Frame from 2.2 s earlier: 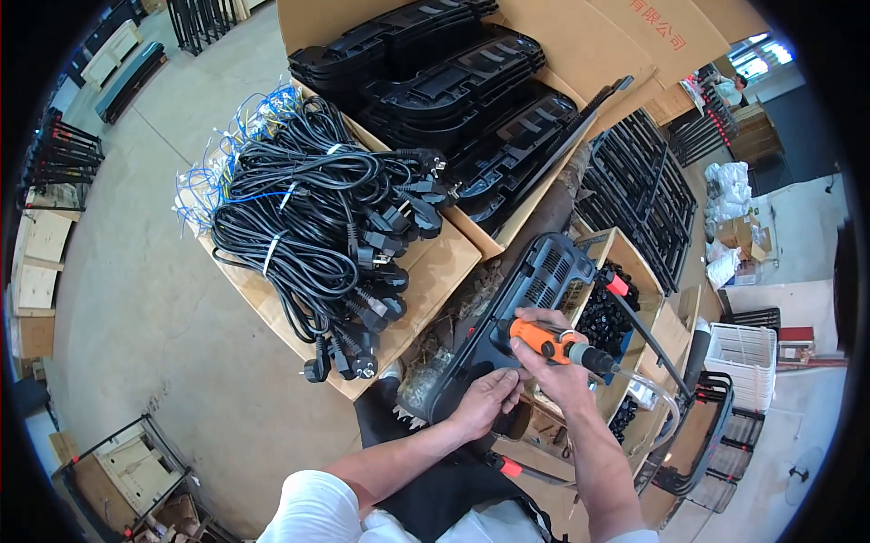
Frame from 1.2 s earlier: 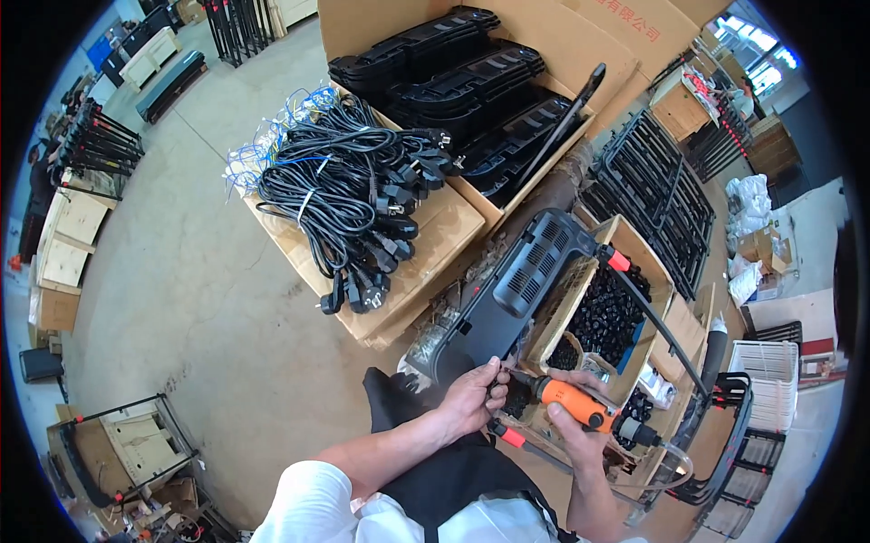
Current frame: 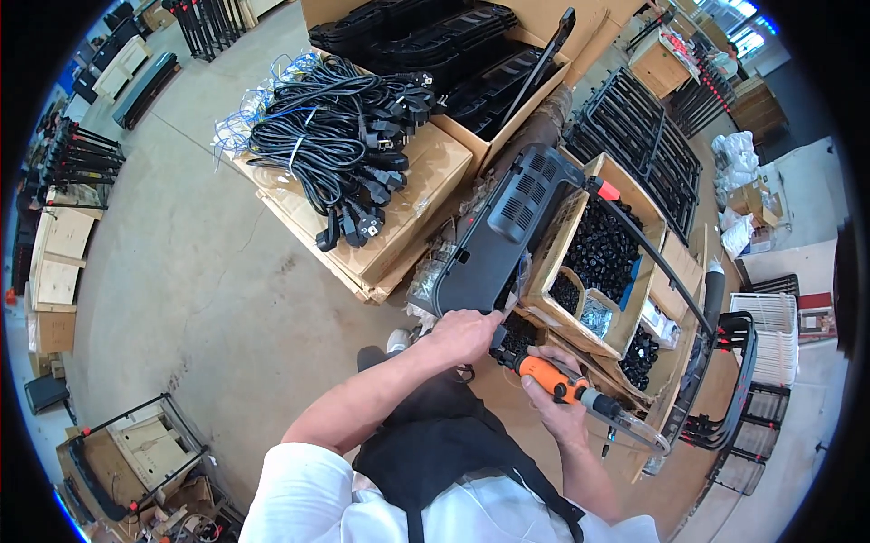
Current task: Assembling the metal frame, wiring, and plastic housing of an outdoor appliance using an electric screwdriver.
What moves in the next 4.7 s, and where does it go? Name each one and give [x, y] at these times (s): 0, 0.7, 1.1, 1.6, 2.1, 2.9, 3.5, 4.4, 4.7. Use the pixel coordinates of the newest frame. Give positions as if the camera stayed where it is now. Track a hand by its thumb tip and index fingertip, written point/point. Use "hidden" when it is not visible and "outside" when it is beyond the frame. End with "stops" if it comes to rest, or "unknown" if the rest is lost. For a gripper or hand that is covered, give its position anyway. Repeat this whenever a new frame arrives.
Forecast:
orange power screwdriver: [552, 379] [531, 381] [531, 377] [531, 385] [529, 383] [504, 356] [520, 350] [550, 327] [548, 326]
left hand: [489, 329]/[498, 311] [466, 331]/[472, 346] [455, 333]/[464, 351] [462, 337]/[476, 349] [464, 338]/[477, 351] [448, 341]/[461, 347] [445, 330]/[458, 338] [458, 303]/[470, 306] [454, 299]/[465, 309]
right hand: [527, 382]/[542, 354] [507, 384]/[517, 362] [508, 379]/[518, 358] [503, 391]/[522, 358] [499, 389]/[518, 355] [475, 357]/[484, 331] [488, 354]/[500, 322] [521, 331]/[543, 295] [517, 331]/[538, 295]

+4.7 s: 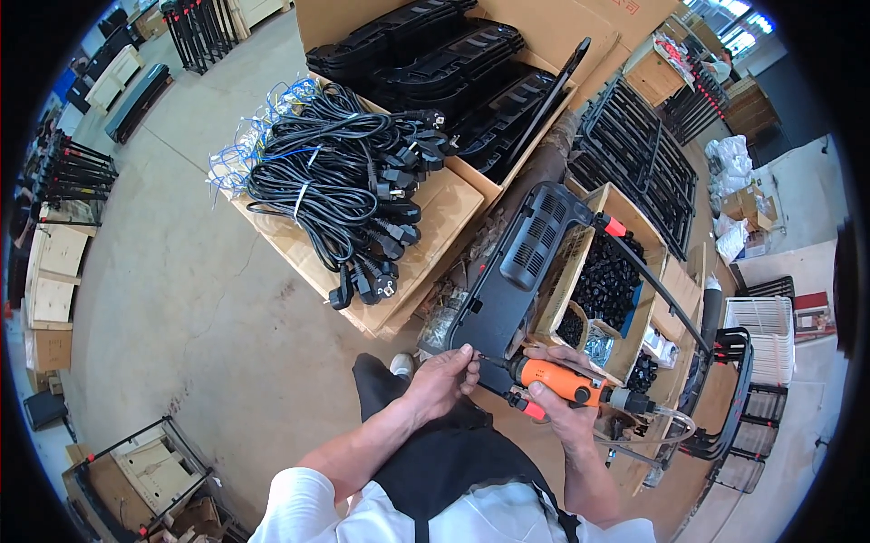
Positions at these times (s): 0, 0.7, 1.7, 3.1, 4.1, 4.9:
orange power screwdriver: [561, 383] [544, 374] [505, 348] [665, 255] [632, 207] [652, 211]
left hand: [467, 347]/[478, 356] [469, 347]/[487, 358] [463, 355]/[475, 359] [586, 244]/[597, 255] [587, 252]/[589, 254] [568, 220]/[579, 232]
right hand: [533, 389]/[553, 353] [516, 377]/[534, 344] [478, 349]/[486, 326] [647, 253]/[655, 232] [615, 209]/[618, 200] [634, 212]/[639, 194]

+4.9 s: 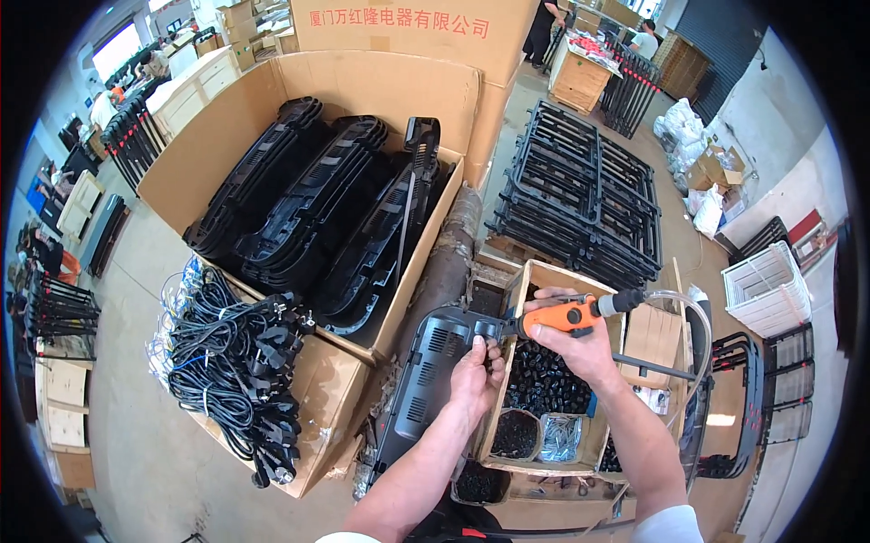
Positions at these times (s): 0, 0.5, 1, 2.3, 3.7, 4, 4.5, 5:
orange power screwdriver: [561, 316] [553, 324] [518, 288] [501, 320] [456, 313] [446, 309] [549, 364] [659, 420]
left hand: [477, 336]/[494, 346] [481, 333]/[495, 337] [489, 358]/[509, 357] [439, 336]/[451, 334] [475, 418]/[489, 415] [463, 436]/[478, 435] [471, 469]/[481, 468] [494, 471]/[490, 473]
right hand: [534, 330]/[542, 296] [525, 337]/[533, 305] [492, 301]/[500, 271] [472, 338]/[478, 299] [429, 332]/[433, 312] [421, 331]/[427, 312] [511, 383]/[526, 338] [645, 425]/[655, 398]

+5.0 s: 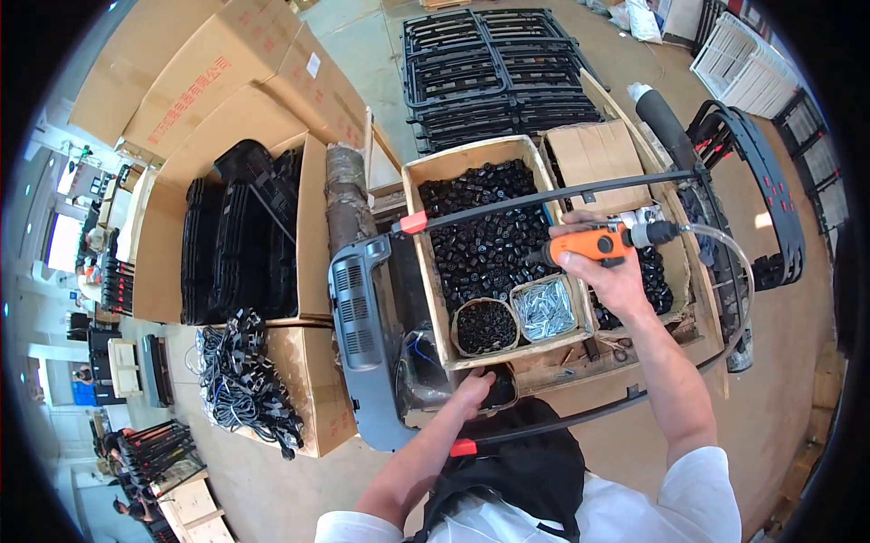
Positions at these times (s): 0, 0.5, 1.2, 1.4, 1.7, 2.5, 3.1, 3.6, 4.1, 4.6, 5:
orange power screwdriver: [591, 244] [591, 263] [529, 239] stops
small black plastic foot: hidden hidden [450, 303] [457, 347] [462, 363] [459, 372] [459, 371] [447, 382] [413, 400] [362, 400] hidden
small black plastic foot: hidden hidden [458, 315] [467, 362] [472, 378] hidden hidden hidden hidden hidden [385, 420]
left hand: [494, 372]/[497, 375] [493, 288]/[478, 283] [445, 293]/[462, 305] [448, 336]/[467, 355] [451, 353]/[471, 372] [453, 375]/[462, 364] [452, 377]/[463, 367] [442, 387]/[453, 379] [412, 398]/[425, 400] [394, 444]/[398, 427] [379, 427]/[386, 409]
right hand: [564, 258]/[568, 220] [568, 272]/[573, 244] [522, 279]/[526, 280] [532, 317]/[535, 313] [534, 317]/[538, 314] [549, 314]/[544, 310] [525, 300]/[520, 301] [443, 371]/[445, 367] [415, 410]/[407, 398] [367, 405]/[358, 394] [376, 387]/[369, 375]

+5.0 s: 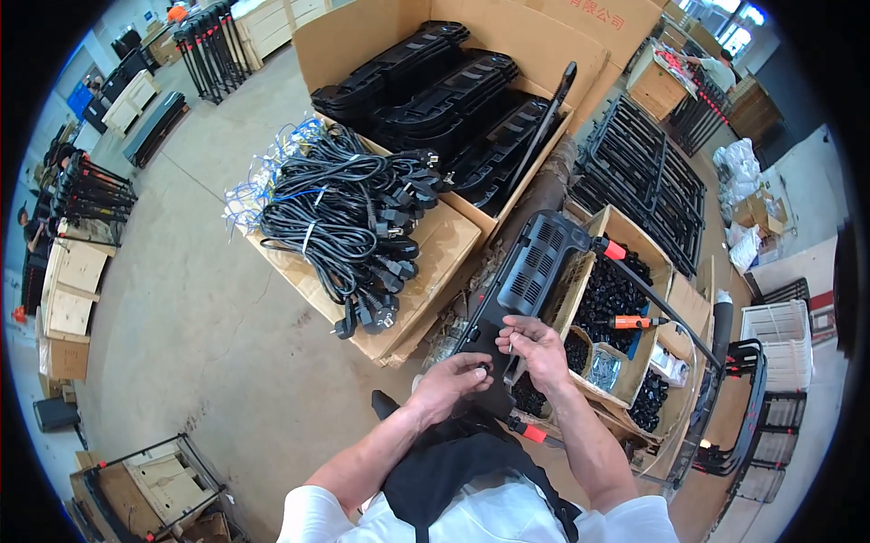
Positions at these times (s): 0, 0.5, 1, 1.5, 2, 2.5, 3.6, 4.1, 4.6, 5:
orange power screwdriver: [632, 322] [632, 322] [632, 322] [632, 322] [632, 322] [632, 322] [628, 322] [621, 316] [661, 319] [628, 287]
small black plastic foot: [485, 368] [521, 340] [527, 309] [525, 242] hidden hidden hidden hidden hidden hidden
handful of black screws: hidden hidden hidden hidden hidden hidden [578, 355] [567, 337] [555, 317] [543, 298]
left hand: [482, 370]/[487, 358] [516, 343]/[525, 343] [518, 310]/[529, 318] [506, 336]/[520, 343] [528, 342]/[536, 348] [565, 348]/[568, 354] [581, 340]/[587, 345] [584, 351]/[587, 353] [564, 307]/[572, 311] [536, 270]/[549, 276]
right hand: [512, 335]/[506, 320] [532, 330]/[529, 322] [536, 310]/[537, 293] [524, 249]/[525, 235] [554, 259]/[557, 248] [558, 360]/[558, 354] [615, 321]/[617, 320] [601, 312]/[610, 307] [639, 315]/[651, 301] [604, 288]/[618, 270]

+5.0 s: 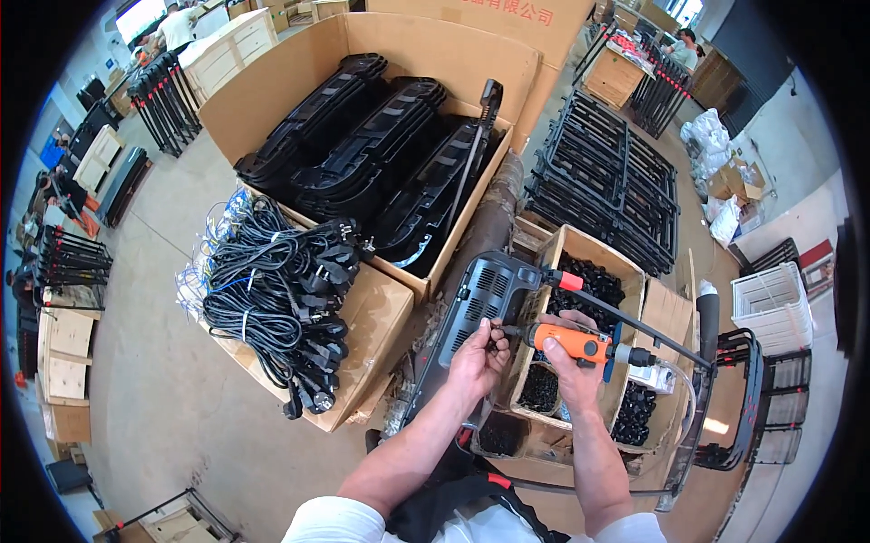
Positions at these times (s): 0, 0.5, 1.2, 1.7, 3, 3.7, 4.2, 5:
orange power screwdriver: [572, 343] [559, 331] [524, 281] [509, 265] [529, 302] [503, 286] [527, 338] [502, 402]
handful of black screws: [492, 348] [486, 339] hidden hidden [483, 337] [471, 369] [462, 390] hidden
left hand: [481, 319]/[496, 322] [478, 312]/[494, 312] [490, 332]/[500, 332] [478, 323]/[491, 327] [472, 315]/[488, 312] [485, 362]/[497, 361] [455, 366]/[472, 366] [456, 398]/[474, 398]
right hand: [548, 343]/[566, 316] [534, 329]/[554, 304] [498, 283]/[515, 258] [485, 273]/[496, 251] [501, 307]/[517, 277] [477, 294]/[486, 278] [495, 345]/[509, 309] [478, 408]/[493, 374]

